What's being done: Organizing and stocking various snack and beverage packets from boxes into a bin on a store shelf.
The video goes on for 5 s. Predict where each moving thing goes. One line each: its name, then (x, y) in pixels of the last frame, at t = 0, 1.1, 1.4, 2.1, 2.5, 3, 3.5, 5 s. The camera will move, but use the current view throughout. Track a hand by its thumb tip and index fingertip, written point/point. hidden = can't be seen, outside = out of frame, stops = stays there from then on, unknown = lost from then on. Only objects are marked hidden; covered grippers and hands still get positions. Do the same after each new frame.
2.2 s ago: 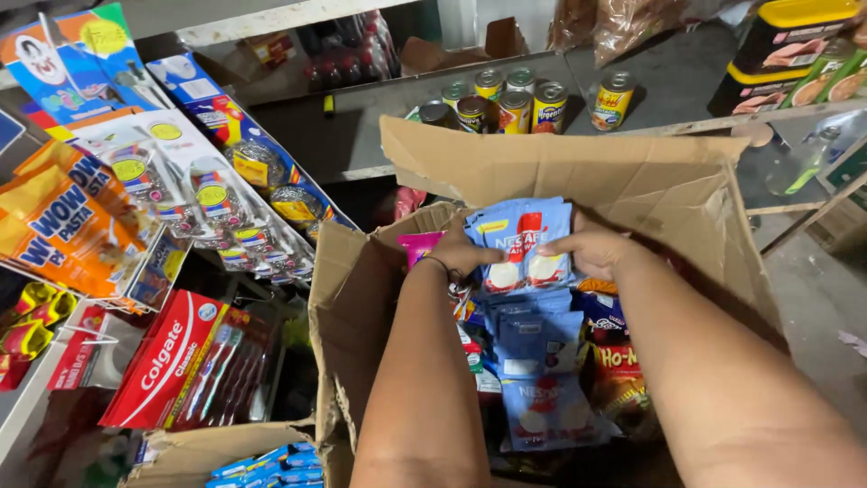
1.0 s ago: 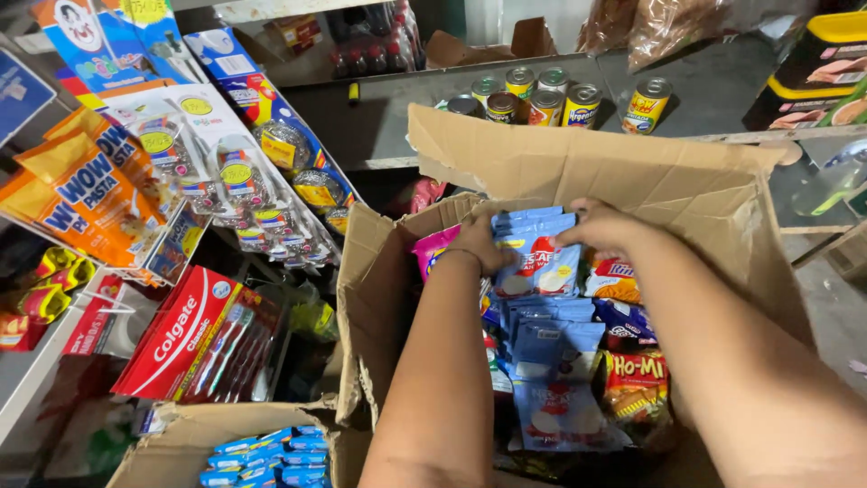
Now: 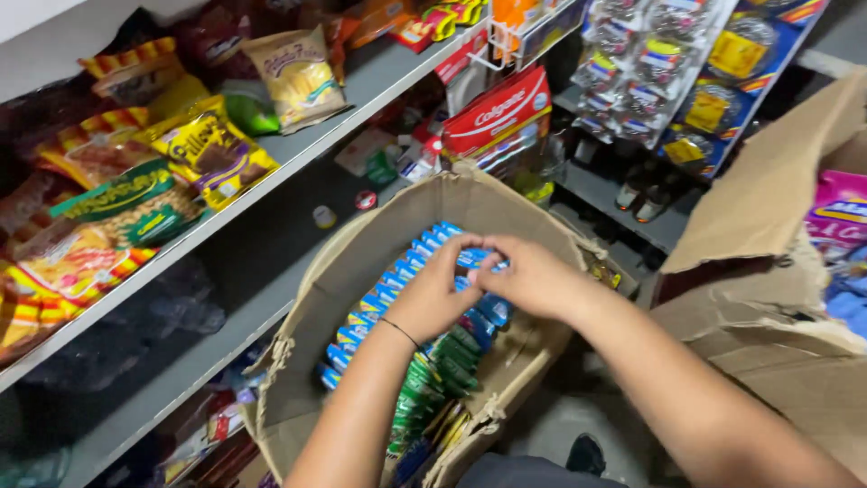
stack of green Milo sachets: (420, 390) (419, 377) (410, 396) (446, 295) (436, 336) (424, 341) (451, 284) (434, 302)
left hand: (483, 287)/(481, 237) (400, 398)/(404, 397) (409, 386)/(408, 377) (442, 366)/(446, 351) (406, 329)/(440, 320) (406, 337)/(423, 324) (443, 358)/(448, 351) (397, 322)/(424, 306)
right hand: (476, 278)/(473, 252) (455, 392)/(447, 384) (444, 406)/(433, 370) (461, 253)/(449, 252) (449, 304)/(442, 307) (431, 331)/(449, 302) (460, 263)/(446, 262) (439, 298)/(438, 274)

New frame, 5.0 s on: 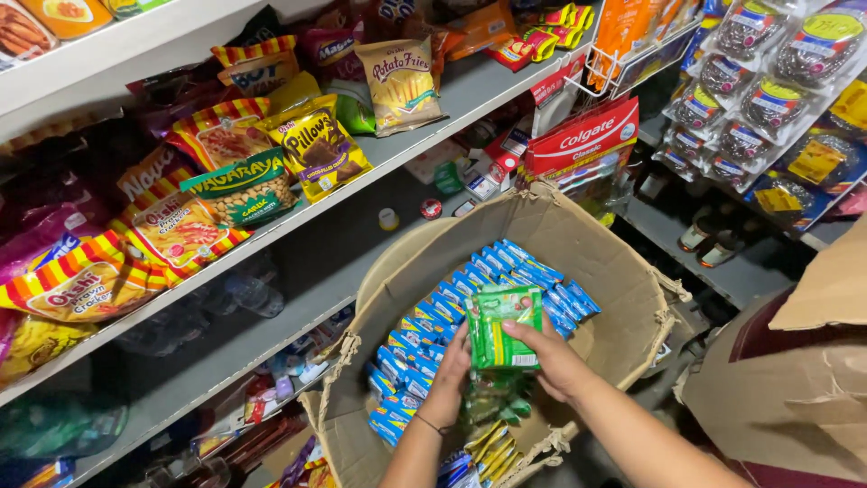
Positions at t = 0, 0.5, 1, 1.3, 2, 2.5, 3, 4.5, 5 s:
stack of green Milo sachets: (504, 328) (509, 319) (511, 319) (499, 342) (518, 302) (528, 344) (647, 362) outside outside
left hand: (455, 341)/(480, 327) (452, 339)/(472, 348) (475, 343)/(487, 341) (454, 325)/(473, 316) (498, 392)/(496, 360) (464, 338)/(505, 329) (574, 400)/(603, 347) outside outside
right hand: (506, 324)/(502, 298) (519, 309)/(505, 287) (522, 308)/(505, 293) (508, 330)/(505, 299) (540, 285)/(511, 283) (548, 331)/(543, 298) (666, 379)/(706, 307) outside outside

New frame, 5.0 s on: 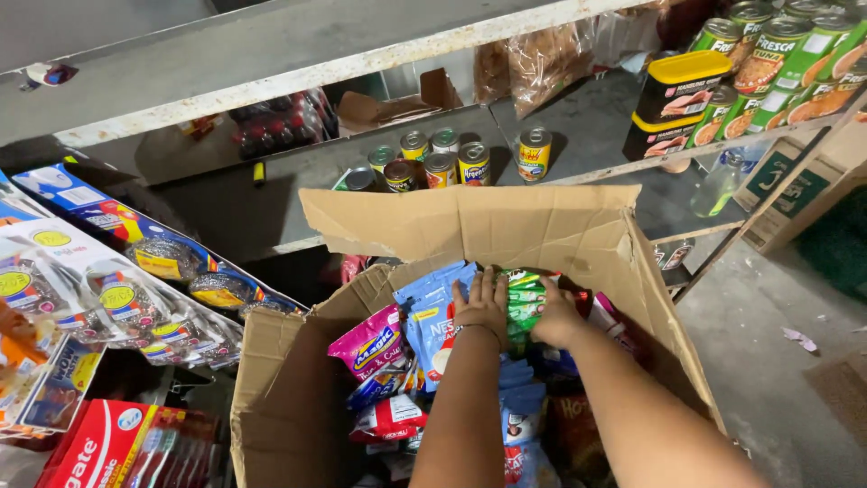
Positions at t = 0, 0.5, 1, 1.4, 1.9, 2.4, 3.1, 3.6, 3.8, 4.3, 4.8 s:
left hand: (506, 321)/(501, 268) (489, 332)/(459, 246) outside outside outside outside outside outside outside outside outside
right hand: (533, 329)/(544, 274) (513, 286)/(536, 276) outside outside outside outside outside outside outside outside outside

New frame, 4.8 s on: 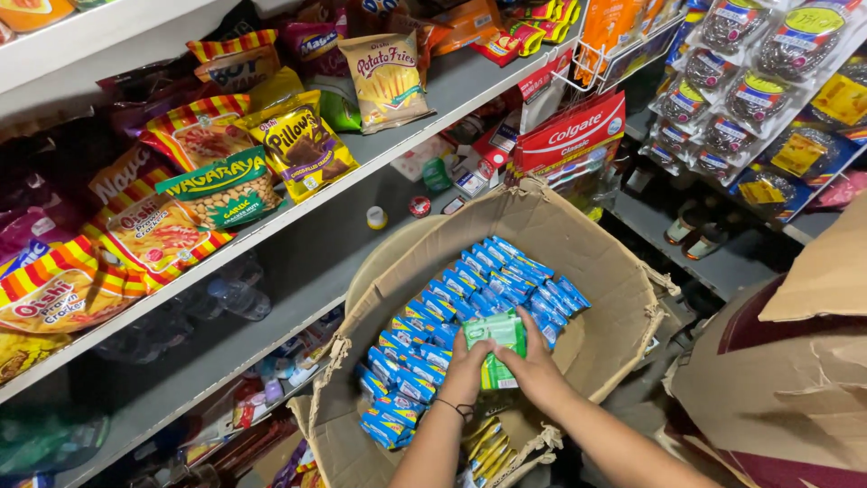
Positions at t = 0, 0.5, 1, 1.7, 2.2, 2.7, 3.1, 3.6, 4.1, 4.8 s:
stack of green Milo sachets: (496, 350) (508, 314) (503, 341) (509, 318) (598, 281) outside outside outside outside hidden
left hand: (489, 340)/(480, 321) (492, 381)/(497, 354) (461, 332)/(486, 327) (445, 332)/(481, 337) (577, 296)/(547, 238) outside outside outside outside outside
right hand: (501, 345)/(524, 313) (516, 303)/(505, 295) (508, 335)/(509, 316) (520, 304)/(515, 284) (598, 293)/(640, 224) outside outside outside outside outside

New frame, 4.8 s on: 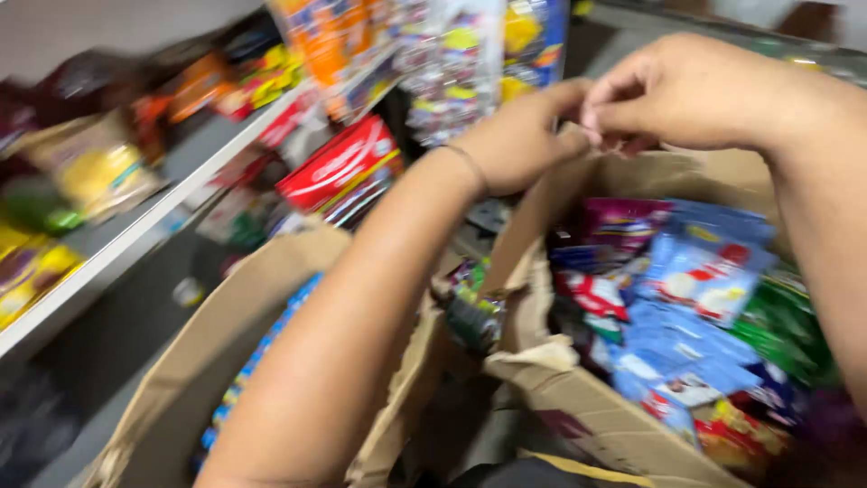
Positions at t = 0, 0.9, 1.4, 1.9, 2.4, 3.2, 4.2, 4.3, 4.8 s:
blue and red Nestea sachets: (412, 378) (412, 378) (409, 372) (418, 396) (389, 387) (590, 84) (754, 258) stops
left hand: (584, 149)/(599, 118) (345, 413)/(344, 398) (355, 367)/(345, 338) (363, 372)/(347, 353) (341, 371)/(343, 365) (574, 125)/(534, 1) (822, 248)/(805, 204) (815, 251)/(797, 213) (816, 223)/(786, 193)
right hand: (596, 138)/(599, 156) (414, 382)/(416, 379) (396, 396)/(401, 400) (410, 382)/(412, 377) (357, 364)/(376, 364) (600, 111)/(624, 53) (825, 247)/outside (820, 252)/outside outside

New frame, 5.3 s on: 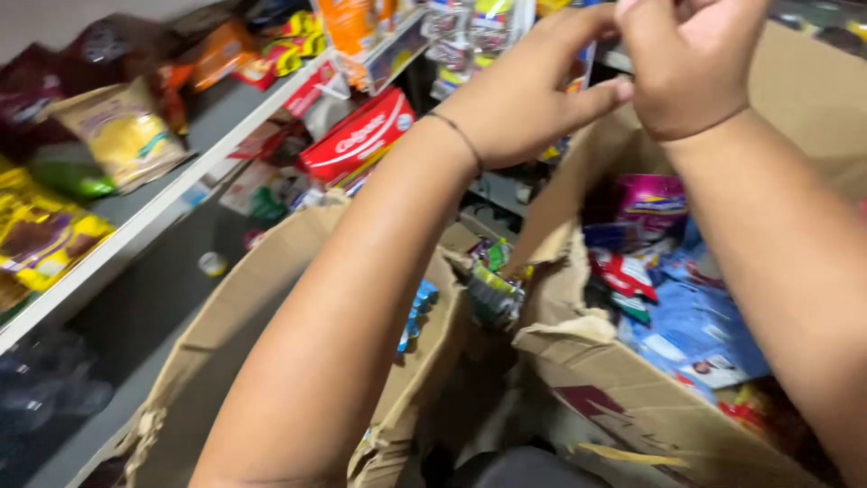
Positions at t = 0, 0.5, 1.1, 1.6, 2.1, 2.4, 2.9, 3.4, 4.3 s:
bunch of blue Bear Brand sachets: hidden (333, 368) (375, 340) (338, 382) (341, 382) (322, 384) (297, 336) (292, 347) (304, 348)
left hand: (621, 109)/(627, 22) (271, 359)/(277, 350) (350, 416)/(351, 401) (337, 396)/(315, 374) (328, 378)/(332, 380) (295, 372)/(297, 374) (327, 383)/(298, 366) (310, 385)/(305, 369) (278, 355)/(291, 350)
right hand: outside/(663, 22) (245, 351)/(252, 337) (376, 386)/(363, 367) (334, 377)/(331, 375) (346, 380)/(309, 357) (324, 414)/(302, 361) (286, 316)/(288, 315) (257, 330)/(255, 332) (276, 345)/(295, 319)

